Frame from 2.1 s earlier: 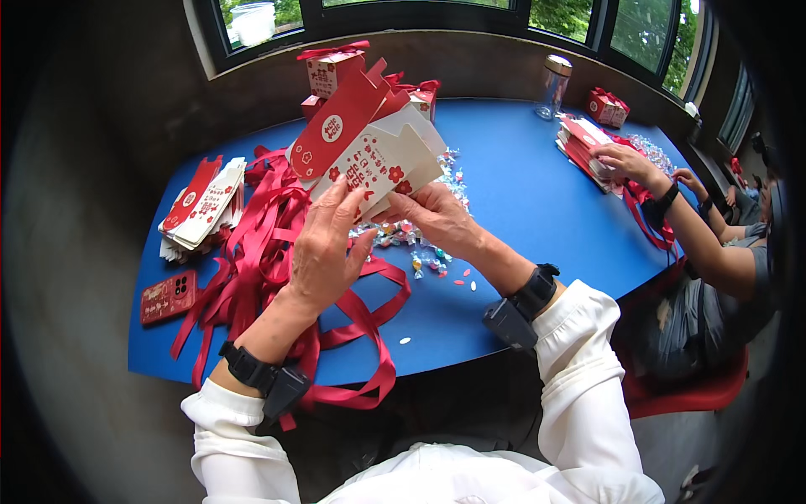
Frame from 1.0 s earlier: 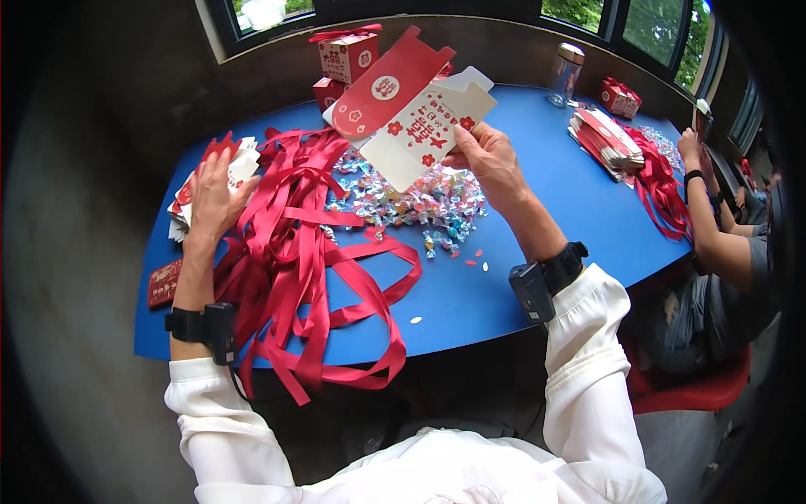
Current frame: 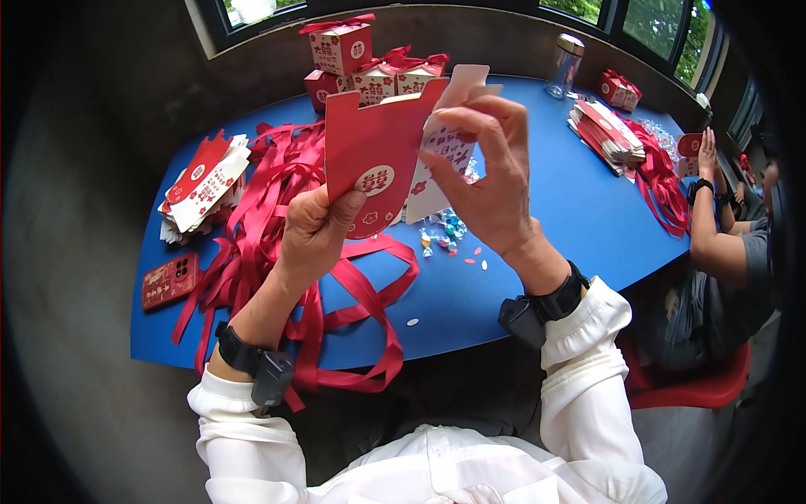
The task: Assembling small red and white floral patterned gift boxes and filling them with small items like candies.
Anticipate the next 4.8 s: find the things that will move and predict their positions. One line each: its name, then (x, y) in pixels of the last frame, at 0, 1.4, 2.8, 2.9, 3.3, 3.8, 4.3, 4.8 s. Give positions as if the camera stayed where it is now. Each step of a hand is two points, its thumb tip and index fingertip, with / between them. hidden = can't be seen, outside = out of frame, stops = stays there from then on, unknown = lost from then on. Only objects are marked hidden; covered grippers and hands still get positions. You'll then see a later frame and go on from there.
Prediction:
red and white floral gift box: (397, 154) (403, 174) (411, 240) (410, 249) (405, 278) (419, 280) (402, 266) (416, 273)
left hand: (355, 194)/(374, 174) (361, 205)/(378, 188) (402, 364)/(434, 235) (408, 356)/(439, 247) (414, 331)/(428, 206) (420, 325)/(414, 283) (334, 244)/(308, 241) (385, 265)/(372, 247)
right hand: (419, 156)/(439, 107) (411, 177)/(437, 126) (427, 308)/(414, 264) (433, 330)/(418, 284) (434, 359)/(424, 312) (435, 353)/(431, 308) (465, 315)/(479, 281) (452, 278)/(460, 241)

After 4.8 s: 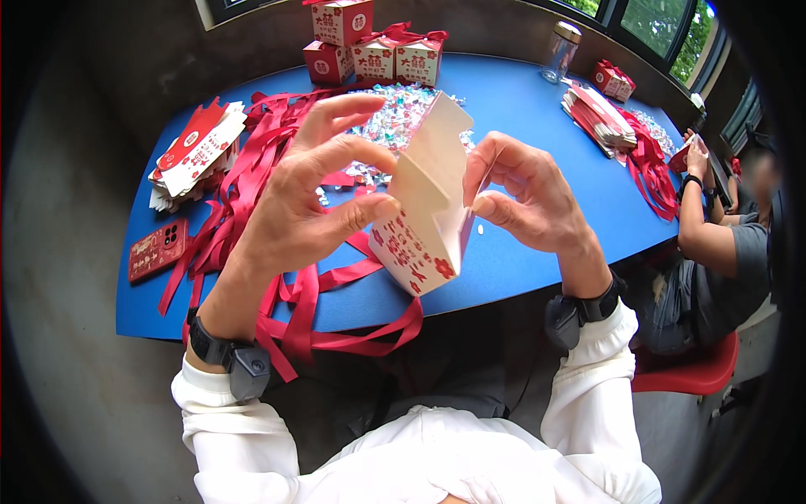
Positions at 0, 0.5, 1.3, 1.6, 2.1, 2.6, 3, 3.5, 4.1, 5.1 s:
red and white floral gift box: (424, 208) (421, 205) (415, 211) (432, 203) (438, 199) (447, 190) (433, 193) (424, 186) (426, 169) (426, 175)
left hand: (393, 200)/(380, 181) (355, 209)/(353, 212) (360, 190)/(346, 171) (419, 226)/(393, 168) (448, 259)/(439, 176) (442, 229)/(438, 178) (411, 232)/(409, 188) (422, 231)/(414, 183) (426, 216)/(416, 142) (417, 202)/(398, 170)
right hand: (462, 211)/(466, 180) (475, 150)/(457, 137) (432, 192)/(438, 126) (437, 187)/(462, 125) (451, 175)/(461, 165) (466, 212)/(465, 164) (448, 225)/(455, 189) (450, 217)/(446, 187) (456, 204)/(449, 182) (424, 131)/(424, 88)

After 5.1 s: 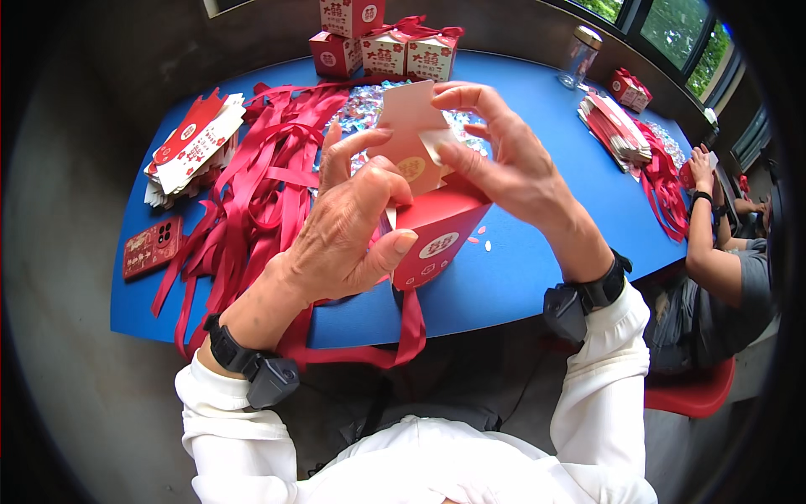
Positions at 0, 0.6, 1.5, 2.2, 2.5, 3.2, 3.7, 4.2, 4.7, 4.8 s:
red and white floral gift box: (431, 202) (416, 210) (416, 216) (416, 211) (408, 209) (396, 163) (519, 212) (431, 234) (475, 217) (480, 212)
red satin ribbon: hidden hidden hidden hidden hidden (384, 266) (384, 266) (360, 203) (392, 232) (360, 200)
left hand: (418, 236)/(399, 193) (391, 210)/(394, 146) (416, 241)/(412, 156) (418, 242)/(393, 129) (419, 243)/(393, 132) (301, 114)/(366, 120) (419, 287)/(442, 207) (333, 227)/(327, 205) (363, 258)/(366, 248) (335, 205)/(335, 195)
right hand: (433, 148)/(436, 97) (440, 172)/(397, 153) (412, 178)/(386, 128) (423, 190)/(388, 127) (429, 273)/(396, 131) (466, 141)/(442, 108) (529, 146)/(531, 153) (445, 168)/(452, 168) (494, 148)/(490, 161) (500, 145)/(496, 157)

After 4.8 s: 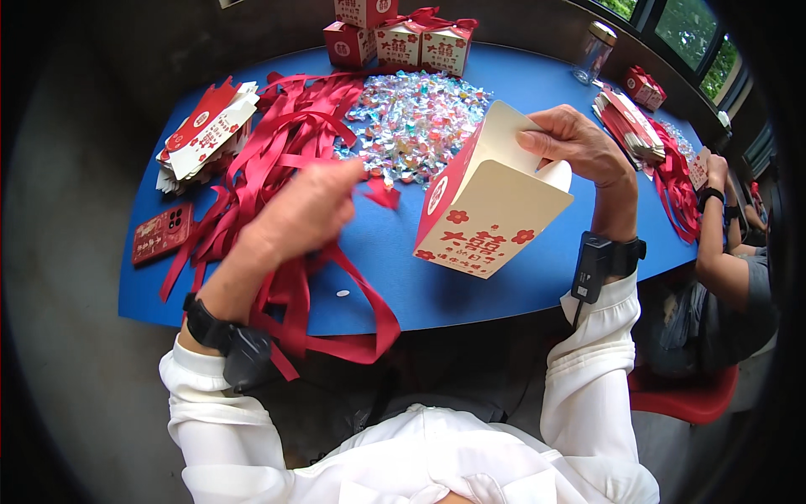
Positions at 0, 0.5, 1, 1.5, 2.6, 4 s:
red and white floral gift box: (491, 202) (476, 198) (477, 198) (438, 197) (400, 194) (396, 194)
red satin ribbon: (371, 186) (313, 211) (319, 196) (290, 115) hidden hidden
small bunch of wrapped candies: hidden hidden hidden hidden (473, 192) (490, 145)
left hand: (346, 192)/(346, 182) (285, 124)/(288, 96) (302, 175)/(312, 174) (238, 89)/(251, 82) (394, 235)/(373, 191) (392, 231)/(384, 193)
right hand: (513, 134)/(508, 146) (500, 132)/(499, 146) (500, 135)/(493, 142) (470, 137)/(475, 159) (474, 203)/(474, 172) (503, 132)/(479, 127)

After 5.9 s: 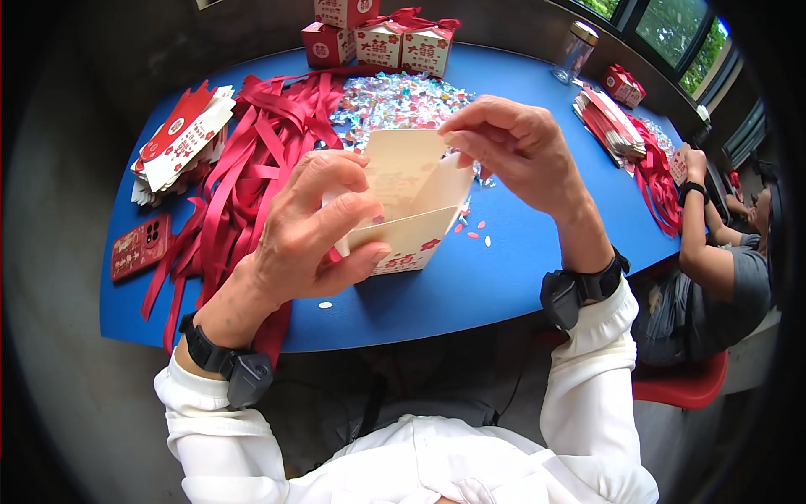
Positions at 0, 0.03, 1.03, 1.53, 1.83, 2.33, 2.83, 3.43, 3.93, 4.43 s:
yellow wrapped candy: hidden hidden hidden (454, 172) (489, 112) (385, 199) hidden hidden hidden hidden
handful of wrapped candies: hidden hidden hidden hidden hidden hidden (473, 168) (473, 178) (478, 183) (474, 192)
right hand: (449, 138)/(439, 127) (454, 136)/(444, 127) (442, 219)/(440, 199) (452, 175)/(454, 169) (481, 124)/(477, 119) (407, 171)/(396, 145) (476, 186)/(461, 157) (473, 188)/(458, 171) (480, 193)/(466, 179) (482, 191)/(460, 185)

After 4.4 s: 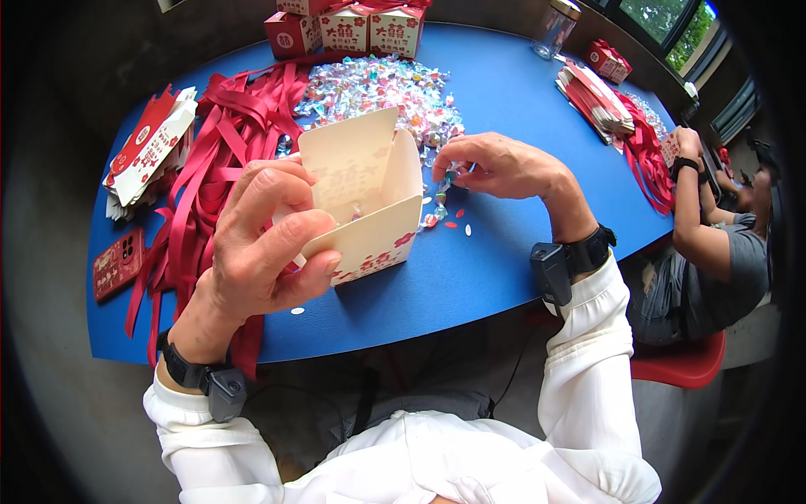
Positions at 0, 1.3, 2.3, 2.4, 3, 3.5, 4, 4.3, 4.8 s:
handful of wrapped candies: (451, 179) (441, 210) (457, 201) (458, 197) (471, 192) (475, 212) (482, 166) (421, 115) (347, 225)
right hand: (460, 178)/(435, 173) (439, 224)/(431, 211) (435, 197)/(435, 184) (434, 193)/(436, 181) (462, 179)/(457, 176) (472, 216)/(464, 209) (475, 171)/(463, 163) (414, 131)/(397, 106) (368, 143)/(348, 114)

